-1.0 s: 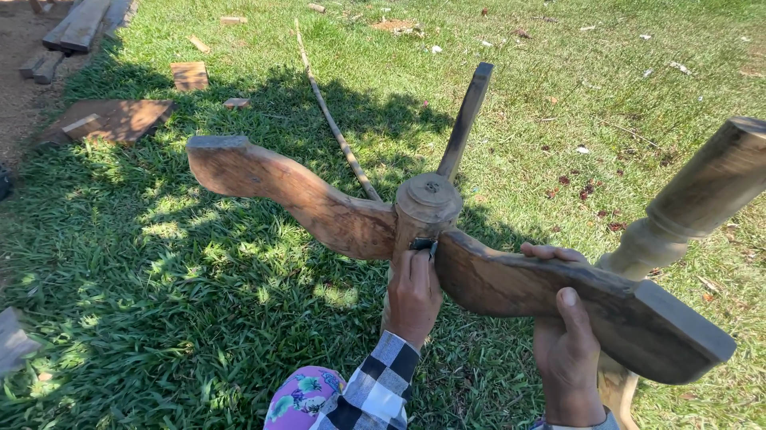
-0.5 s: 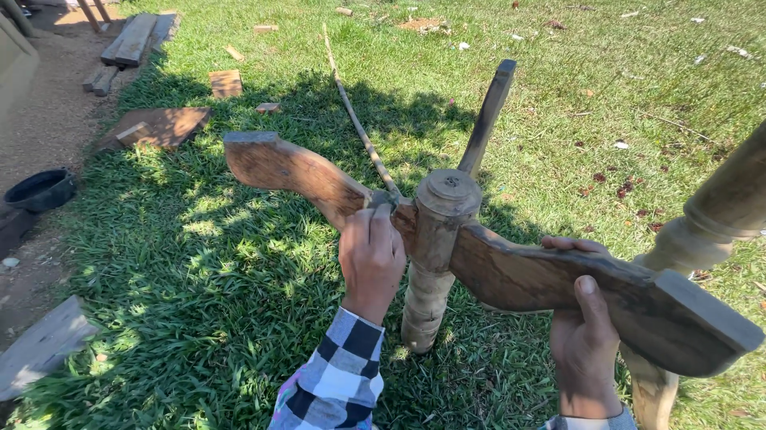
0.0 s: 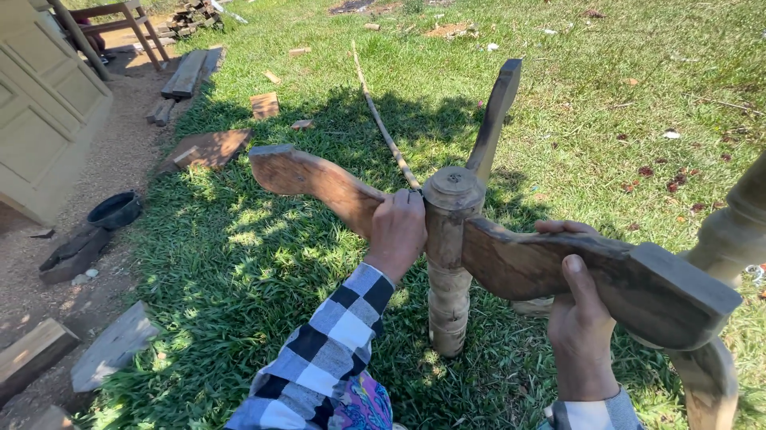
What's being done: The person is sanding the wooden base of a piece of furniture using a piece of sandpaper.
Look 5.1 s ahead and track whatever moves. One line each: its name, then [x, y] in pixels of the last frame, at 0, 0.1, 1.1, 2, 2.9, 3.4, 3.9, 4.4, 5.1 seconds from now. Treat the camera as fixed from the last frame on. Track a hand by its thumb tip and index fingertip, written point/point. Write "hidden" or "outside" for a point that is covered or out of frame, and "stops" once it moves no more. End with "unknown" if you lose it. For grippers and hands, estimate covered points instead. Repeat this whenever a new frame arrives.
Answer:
small dark piece of sandpaper: [413, 193] hidden hidden hidden hidden [297, 134] [314, 132] [277, 133] [274, 142]
left hand: [413, 211]/[412, 204] [396, 194]/[395, 193] [422, 190]/[414, 195] [383, 174]/[381, 180] [416, 191]/[419, 188] [324, 152]/[317, 147] [332, 157]/[330, 153] [305, 149]/[299, 154] [303, 163]/[294, 166]
right hand: [564, 259]/[565, 226] [565, 260]/[566, 227] [569, 266]/[576, 234] [559, 260]/[570, 232] [556, 260]/[572, 232] [570, 258]/[580, 233] [562, 258]/[577, 231] [564, 257]/[577, 233] [558, 257]/[565, 233]

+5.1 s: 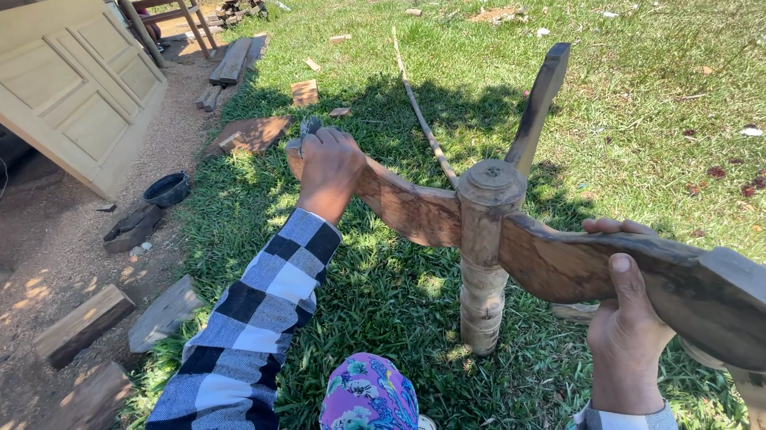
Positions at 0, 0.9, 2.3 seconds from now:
small dark piece of sandpaper: [310, 127] [337, 142] hidden
left hand: [338, 148]/[329, 151] [358, 166]/[351, 175] [396, 170]/[390, 174]

